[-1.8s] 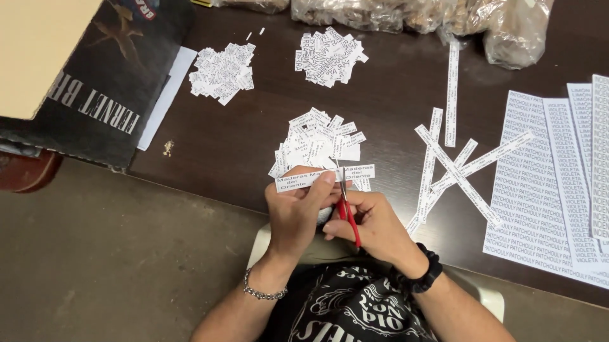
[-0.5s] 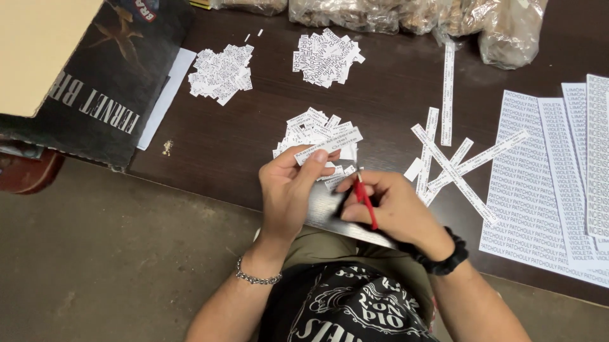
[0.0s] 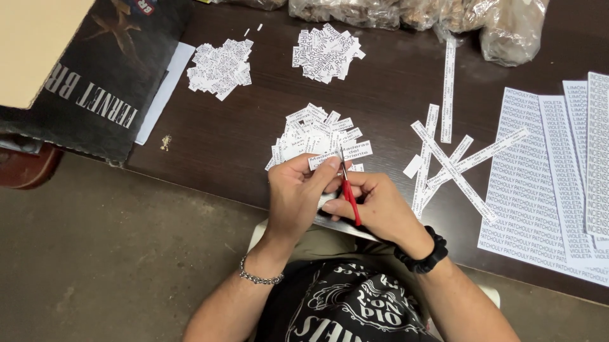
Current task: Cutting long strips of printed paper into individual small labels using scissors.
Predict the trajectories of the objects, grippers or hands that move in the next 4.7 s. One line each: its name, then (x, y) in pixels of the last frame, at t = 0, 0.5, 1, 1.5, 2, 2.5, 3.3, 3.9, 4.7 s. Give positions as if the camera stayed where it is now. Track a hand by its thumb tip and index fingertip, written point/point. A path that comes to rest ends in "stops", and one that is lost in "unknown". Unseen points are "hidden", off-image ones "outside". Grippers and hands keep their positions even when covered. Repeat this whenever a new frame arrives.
red-handled scissors: (347, 186) (348, 187) (361, 182) (531, 231) (519, 252) (531, 260) (356, 193) (350, 180) (337, 191)
short printed paper strip: (340, 156) (341, 156) (322, 158) hidden hidden hidden hidden hidden hidden
long printed paper strip: (425, 160) (425, 160) (425, 160) (425, 160) (425, 160) (455, 132) (307, 166) (274, 165) (293, 158)
left hand: (342, 159)/(342, 176) (337, 163)/(338, 176) (335, 158)/(337, 166) (407, 210)/(427, 185) (424, 153)/(435, 163) (450, 132)/(445, 145) (329, 165)/(327, 172) (309, 159)/(310, 167) (308, 158)/(313, 167)
right hand: (324, 208)/(327, 200) (323, 207)/(327, 201) (349, 199)/(341, 198) (537, 248)/(494, 256) (519, 268)/(470, 264) (526, 280)/(482, 266) (329, 218)/(330, 202) (322, 196)/(328, 191) (314, 214)/(314, 201)

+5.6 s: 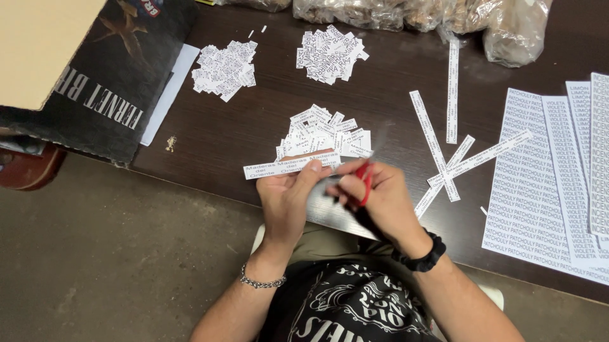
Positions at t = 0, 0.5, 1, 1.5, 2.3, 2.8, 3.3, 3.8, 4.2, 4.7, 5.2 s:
red-handled scissors: (364, 175) (371, 180) (346, 196) (348, 192) (355, 201) (349, 200) (349, 196) (415, 217) (547, 245) (535, 256) (507, 218)
long printed paper strip: (292, 166) (294, 153) (328, 169) (330, 168) (331, 155) (347, 172) (332, 172) (306, 150) hidden hidden hidden
long printed paper strip: (480, 158) (480, 158) (480, 158) (480, 158) (480, 158) (480, 158) (480, 158) (480, 158) (480, 158) (486, 166) (477, 201)
left hand: (318, 168)/(319, 170) (300, 152)/(305, 157) (333, 170)/(337, 186) (335, 167)/(339, 186) (322, 158)/(327, 165) (337, 175)/(338, 182) (336, 173)/(336, 181) (325, 150)/(314, 149) (397, 220)/(381, 177) (432, 179)/(441, 188) (499, 228)/(475, 212)
right hand: (335, 178)/(333, 171) (350, 199)/(347, 175) (322, 220)/(328, 216) (322, 213)/(325, 208) (332, 230)/(330, 200) (323, 222)/(332, 222) (322, 218)/(326, 213) (445, 220)/(383, 231) (579, 273)/(502, 258) (551, 280)/(485, 269) (498, 229)/(448, 202)

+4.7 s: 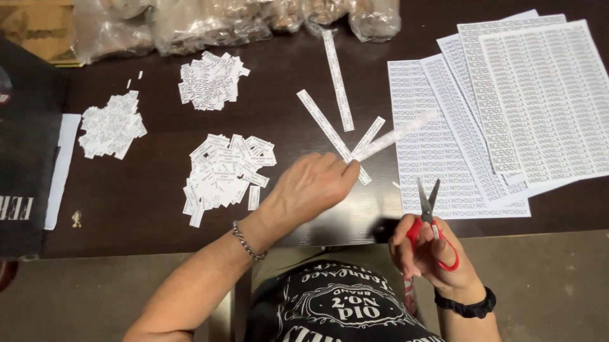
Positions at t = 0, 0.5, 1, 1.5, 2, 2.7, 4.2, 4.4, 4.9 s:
red-handled scissors: (427, 219) (396, 190) (363, 177) (351, 172) (319, 173) (250, 213) (252, 222) (246, 220) (247, 217)
long printed paper strip: (390, 139) (366, 182) (321, 218) (256, 205) (195, 192) (193, 204) (193, 204) (197, 207) (182, 216)
left hand: (334, 170)/(341, 177) (357, 214)/(336, 205) (240, 213)/(244, 207) (175, 217)/(142, 204) (209, 193)/(228, 203) (209, 199)/(222, 203) (203, 196)/(213, 204) (210, 201)/(217, 210) (211, 197)/(224, 205)
right hand: (439, 240)/(396, 243) (383, 206)/(349, 190) (352, 199)/(327, 190) (314, 199)/(318, 170) (285, 203)/(286, 172) (229, 247)/(230, 235) (236, 256)/(233, 233) (225, 253)/(235, 245) (227, 246)/(232, 240)

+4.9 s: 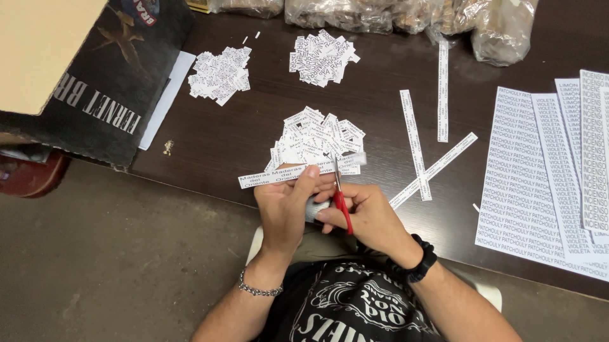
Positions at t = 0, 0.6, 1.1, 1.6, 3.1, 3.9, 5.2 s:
red-handled scissors: (339, 194) (395, 156) (342, 194) (338, 190) (331, 187) (509, 219) (454, 197)
long printed paper strip: (287, 174) (304, 166) (320, 166) (305, 169) (313, 166) hidden hidden
long printed paper strip: (415, 145) (415, 145) (415, 145) (415, 145) (415, 145) (415, 145) (426, 198)
left hand: (321, 165)/(327, 175) (310, 170)/(311, 172) (328, 167)/(335, 177) (321, 167)/(332, 175) (314, 169)/(319, 181) (377, 218)/(363, 178) (415, 242)/(422, 235)
right hand: (314, 214)/(317, 211) (358, 166)/(365, 149) (316, 217)/(316, 207) (314, 211)/(314, 203) (308, 207)/(312, 209) (528, 239)/(470, 236) (412, 200)/(410, 189)

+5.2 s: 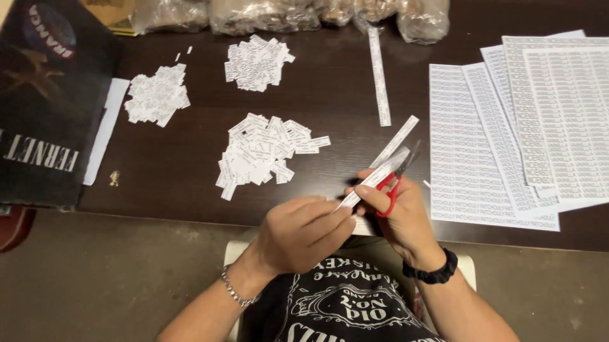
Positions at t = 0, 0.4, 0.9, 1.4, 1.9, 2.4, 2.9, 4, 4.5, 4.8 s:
red-handled scissors: (396, 177) (408, 154) (353, 156) (285, 192) (277, 192) (315, 152) (282, 196) (295, 172) (322, 159) (285, 197)
long printed paper strip: (371, 182) (329, 186) (259, 177) (231, 176) (229, 178) (226, 184) (214, 164) (228, 175) (226, 158) (259, 166)
left hand: (348, 229)/(358, 221) (270, 246)/(271, 248) (280, 173)/(285, 181) (263, 166)/(267, 179) (257, 165)/(266, 181) (265, 170)/(267, 159) (225, 157)/(233, 161) (253, 164)/(262, 173) (222, 161)/(232, 166) (252, 170)/(261, 179)
right hand: (357, 187)/(357, 176) (364, 161)/(372, 150) (309, 161)/(318, 152) (258, 219)/(262, 208) (252, 217)/(255, 211) (278, 173)/(286, 151) (265, 231)/(259, 205) (268, 183)/(270, 180) (288, 180)/(293, 162) (267, 227)/(263, 202)

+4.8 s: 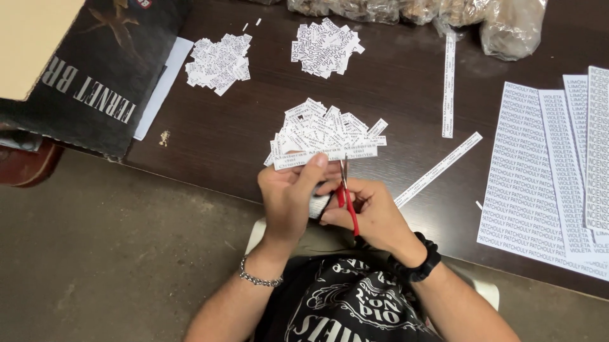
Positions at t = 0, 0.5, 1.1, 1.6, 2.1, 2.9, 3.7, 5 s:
red-handled scissors: (344, 191) (345, 187) (400, 145) (343, 184) (343, 180) (506, 228) (465, 209) (358, 188)
long printed paper strip: (325, 155) (327, 158) (332, 160) (341, 153) (324, 153) hidden hidden hidden
long printed paper strip: (438, 170) (438, 170) (438, 170) (438, 170) (438, 170) (438, 170) (428, 213) (307, 165)
left hand: (326, 158)/(330, 169) (332, 158)/(340, 170) (325, 164)/(328, 168) (334, 154)/(337, 165) (323, 155)/(327, 168) (412, 257)/(424, 201) (384, 259)/(381, 252) (351, 159)/(347, 166)
right hand: (322, 218)/(320, 192) (316, 210)/(321, 207) (356, 159)/(368, 137) (315, 207)/(317, 198) (319, 199)/(320, 199) (530, 255)/(460, 247) (418, 212)/(420, 204) (334, 213)/(339, 209)

